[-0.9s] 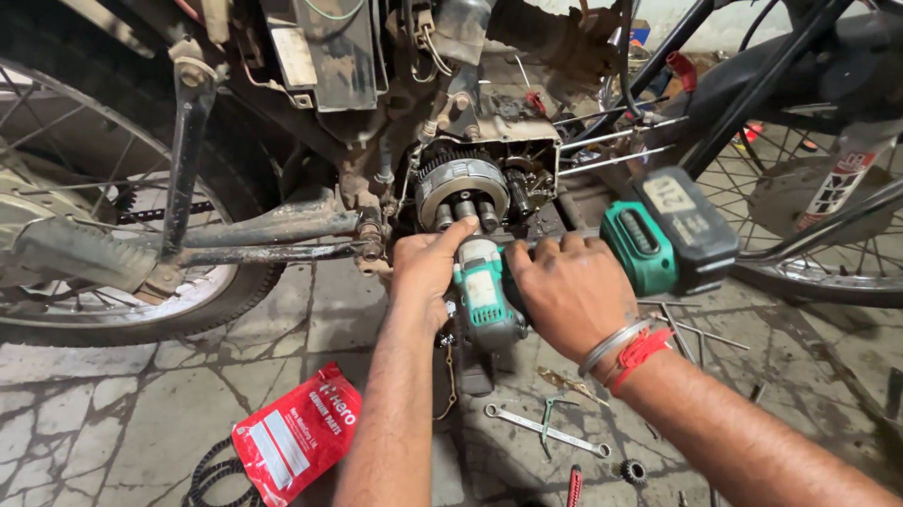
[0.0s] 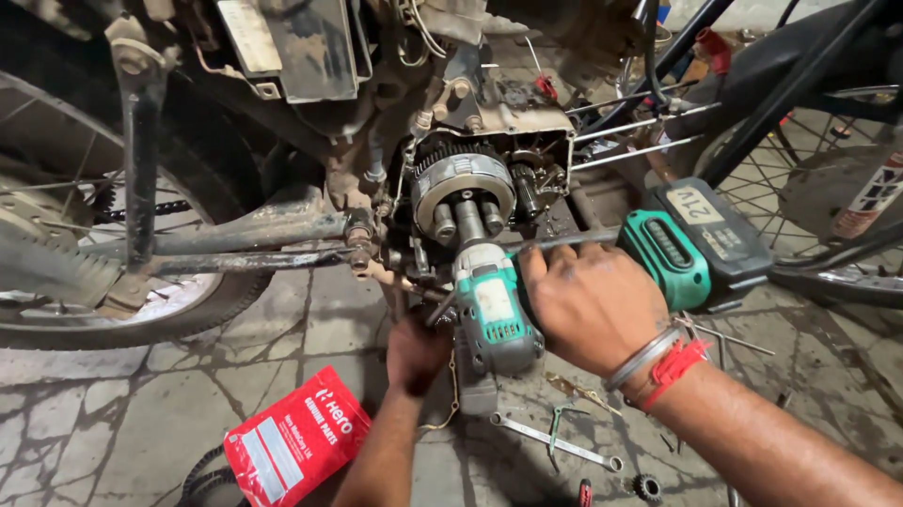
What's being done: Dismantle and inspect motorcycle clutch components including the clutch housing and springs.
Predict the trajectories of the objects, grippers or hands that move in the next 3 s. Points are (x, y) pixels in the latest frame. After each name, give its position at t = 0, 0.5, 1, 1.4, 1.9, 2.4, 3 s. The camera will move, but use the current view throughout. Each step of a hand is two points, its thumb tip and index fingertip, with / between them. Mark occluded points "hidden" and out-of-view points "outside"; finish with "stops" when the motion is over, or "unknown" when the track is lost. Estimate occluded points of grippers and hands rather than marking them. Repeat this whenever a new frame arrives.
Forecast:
left hand: (445, 322)/(438, 301) (424, 324)/(413, 319) (424, 321)/(424, 317) (424, 328)/(416, 324) (431, 324)/(434, 318) (426, 323)/(424, 321) (427, 321)/(423, 321)

